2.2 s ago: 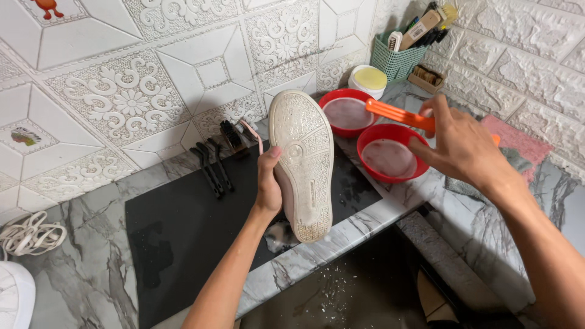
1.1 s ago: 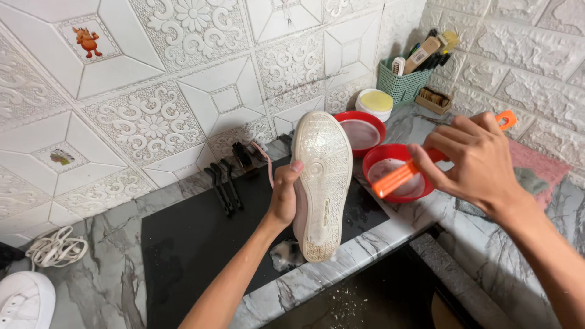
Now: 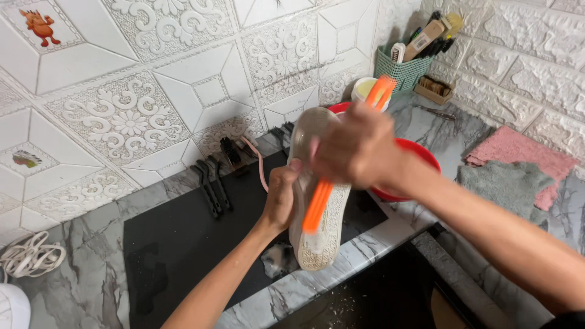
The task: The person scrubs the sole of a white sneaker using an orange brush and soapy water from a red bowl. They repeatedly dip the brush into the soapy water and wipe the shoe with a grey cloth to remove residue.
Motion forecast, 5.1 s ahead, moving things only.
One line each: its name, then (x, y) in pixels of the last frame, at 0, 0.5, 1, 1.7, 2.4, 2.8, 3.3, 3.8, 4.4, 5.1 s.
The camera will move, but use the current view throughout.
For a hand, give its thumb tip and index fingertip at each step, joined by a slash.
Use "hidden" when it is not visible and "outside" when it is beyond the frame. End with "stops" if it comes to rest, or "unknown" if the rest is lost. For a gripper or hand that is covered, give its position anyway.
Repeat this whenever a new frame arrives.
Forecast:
white sneaker: (317, 190) (312, 185) (313, 174) (313, 186) (316, 186) (322, 196) (327, 194) (324, 195) (324, 193) (214, 142)
orange brush: (346, 157) (355, 159) (333, 214) (352, 188) (374, 138) (362, 142) (363, 95) (343, 138) (389, 72) (328, 130)
left hand: (298, 167)/(305, 199) (294, 167)/(289, 197) (290, 165)/(289, 198) (291, 169)/(287, 197) (296, 167)/(281, 192) (298, 176)/(301, 209) (298, 171)/(290, 202) (294, 174)/(292, 201) (292, 174)/(284, 197) (173, 136)/(193, 103)
right hand: (312, 148)/(338, 164) (330, 155)/(354, 165) (304, 215)/(329, 224) (328, 190)/(350, 197) (359, 112)/(380, 147) (362, 120)/(364, 155) (353, 68)/(373, 104) (334, 118)/(352, 151) (391, 58)/(390, 85) (335, 144)/(338, 135)

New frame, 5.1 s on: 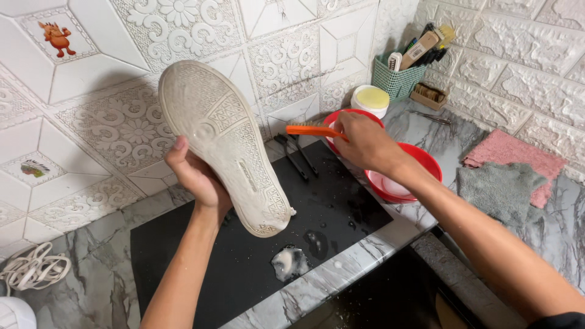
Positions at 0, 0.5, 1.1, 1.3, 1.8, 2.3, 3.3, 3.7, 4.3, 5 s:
white sneaker: (225, 146) (246, 156) (317, 183) (323, 186) (319, 204) (314, 180) (313, 189) (307, 194) (310, 191) (308, 185)
orange brush: (334, 133) (298, 195) (271, 155) stops
grey cloth: (501, 190) (501, 190) (501, 189) (487, 199) hidden (322, 255) (384, 213) (323, 163) (358, 171) (381, 242)
left hand: (187, 140)/(204, 108) (208, 147)/(227, 120) (290, 183)/(308, 174) (304, 182)/(324, 173) (283, 179)/(309, 165) (276, 175)/(301, 171) (274, 171)/(310, 160) (264, 174)/(292, 170) (279, 173)/(309, 177) (272, 173)/(298, 160)
right hand: (338, 147)/(340, 139) (281, 175)/(291, 176) (471, 207)/(476, 178) (487, 206)/(479, 189) (315, 168)/(305, 123) (341, 283)/(318, 279) (382, 212)/(376, 184) (309, 211)/(287, 197) (363, 184)/(356, 165) (415, 248)/(406, 229)

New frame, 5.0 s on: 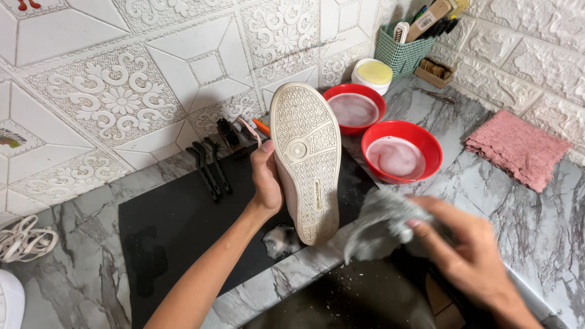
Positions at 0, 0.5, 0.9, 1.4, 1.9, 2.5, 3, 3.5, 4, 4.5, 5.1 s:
white sneaker: (306, 163) (307, 156) (210, 107) (194, 109) (242, 116) (320, 154) (326, 156) (328, 157) (328, 150) stops
orange brush: (263, 128) (263, 128) (263, 128) (277, 144) (335, 91) (384, 102) (432, 147) (431, 147) (353, 180) (341, 210) (341, 200)
grey cloth: (384, 225) (487, 160) (471, 186) stops
left hand: (269, 149)/(297, 136) (312, 160)/(315, 145) (198, 100)/(199, 73) (168, 106)/(168, 87) (237, 115)/(243, 120) (325, 145)/(331, 144) (332, 149)/(339, 137) (334, 151)/(339, 137) (344, 155)/(338, 158) (342, 152)/(329, 162) (345, 149)/(330, 161)
right hand: (415, 230)/(406, 210) (504, 167)/(519, 147) (376, 198)/(374, 181) (280, 158)/(293, 155) (351, 106)/(356, 102) (394, 104)/(395, 105) (443, 157)/(450, 148) (426, 146)/(434, 155) (331, 175)/(351, 188) (315, 210)/(335, 218) (316, 196)/(336, 206)

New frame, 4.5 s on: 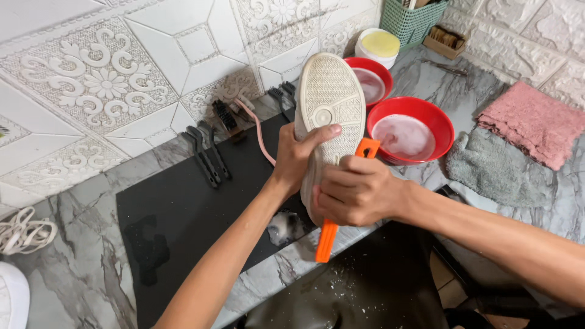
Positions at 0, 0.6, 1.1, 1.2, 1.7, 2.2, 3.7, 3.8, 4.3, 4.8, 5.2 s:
white sneaker: (330, 135) (331, 135) (328, 137) (326, 141) (329, 140) (326, 140) (321, 140) (319, 141) (318, 143) (324, 142) (324, 141)
orange brush: (345, 201) (344, 190) (340, 204) (356, 164) (362, 195) (367, 207) (425, 50) (416, 47) (393, 89) (446, 136) (450, 115)
left hand: (344, 136)/(331, 147) (348, 133)/(332, 146) (346, 136)/(327, 150) (346, 131)/(331, 156) (350, 132)/(336, 140) (348, 130)/(331, 137) (327, 132)/(333, 125) (316, 129)/(324, 126) (289, 126)/(315, 120) (298, 126)/(322, 120) (300, 123)/(320, 131)
right hand: (316, 199)/(338, 206) (317, 184)/(339, 193) (313, 200)/(336, 207) (330, 145)/(349, 159) (341, 177)/(356, 192) (348, 191)/(364, 208) (422, 28)/(438, 53) (406, 69)/(428, 39) (386, 99)/(388, 95) (445, 150)/(449, 141) (462, 135)/(458, 116)

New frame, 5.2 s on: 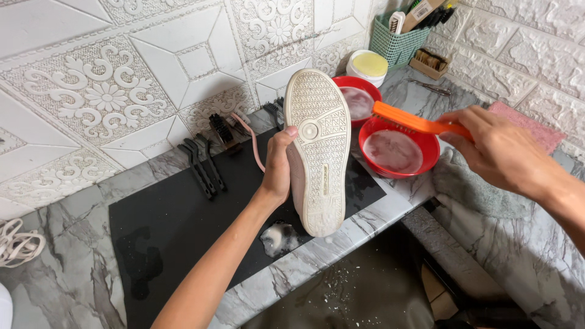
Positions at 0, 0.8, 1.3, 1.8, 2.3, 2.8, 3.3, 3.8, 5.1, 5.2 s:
white sneaker: (318, 152) (323, 157) (298, 131) (164, 84) (243, 107) (313, 138) (335, 156) (310, 146) (306, 148) (305, 145)
orange brush: (434, 127) (370, 119) (395, 74) (290, 122) (259, 123) stops
grey cloth: (477, 187) (477, 187) (477, 187) (477, 187) (477, 187) (478, 176) (500, 104) (307, 215) (341, 198) (326, 209)
left hand: (295, 135)/(314, 142) (309, 134)/(314, 155) (280, 108)/(307, 115) (99, 74)/(135, 50) (203, 92)/(222, 64) (282, 125)/(295, 129) (307, 137)/(339, 138) (282, 135)/(301, 121) (275, 136)/(288, 126) (275, 135)/(290, 120)
right hand: (447, 146)/(443, 128) (347, 110)/(369, 132) (388, 64)/(395, 90) (293, 128)/(296, 123) (337, 119)/(336, 104) (443, 193)/(442, 159) (486, 134)/(497, 76) (342, 233)/(311, 243) (374, 220)/(345, 209) (346, 254)/(319, 248)

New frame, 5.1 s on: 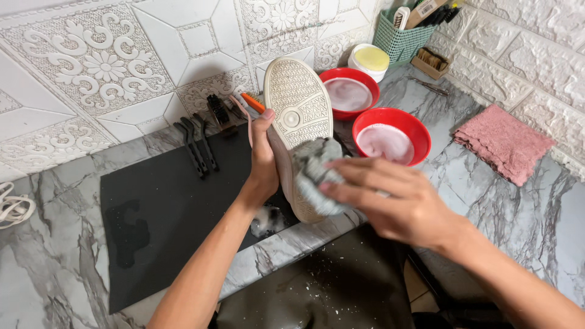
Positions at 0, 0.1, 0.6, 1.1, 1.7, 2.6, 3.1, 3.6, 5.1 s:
white sneaker: (299, 135) (299, 133) (303, 144) (308, 138) (314, 151) (306, 148) (301, 144) (274, 135) (225, 120)
orange brush: (255, 103) (255, 103) (255, 103) (255, 103) (255, 103) (255, 103) (255, 103) hidden (270, 120)
grey cloth: (322, 174) (311, 190) (352, 159) (312, 217) (358, 73) (415, 205) (462, 164) stops
left hand: (270, 120)/(283, 113) (269, 119)/(286, 107) (270, 118)/(307, 121) (277, 128)/(298, 123) (274, 123)/(315, 132) (267, 123)/(300, 120) (259, 119)/(300, 118) (237, 116)/(271, 105) (179, 103)/(198, 81)
right hand: (356, 205)/(330, 194) (328, 239)/(303, 232) (381, 178)/(368, 154) (330, 246)/(303, 254) (379, 87)/(383, 42) (436, 189)/(405, 174) (467, 147)/(460, 135) (458, 141)/(449, 131) (276, 140)/(289, 138)

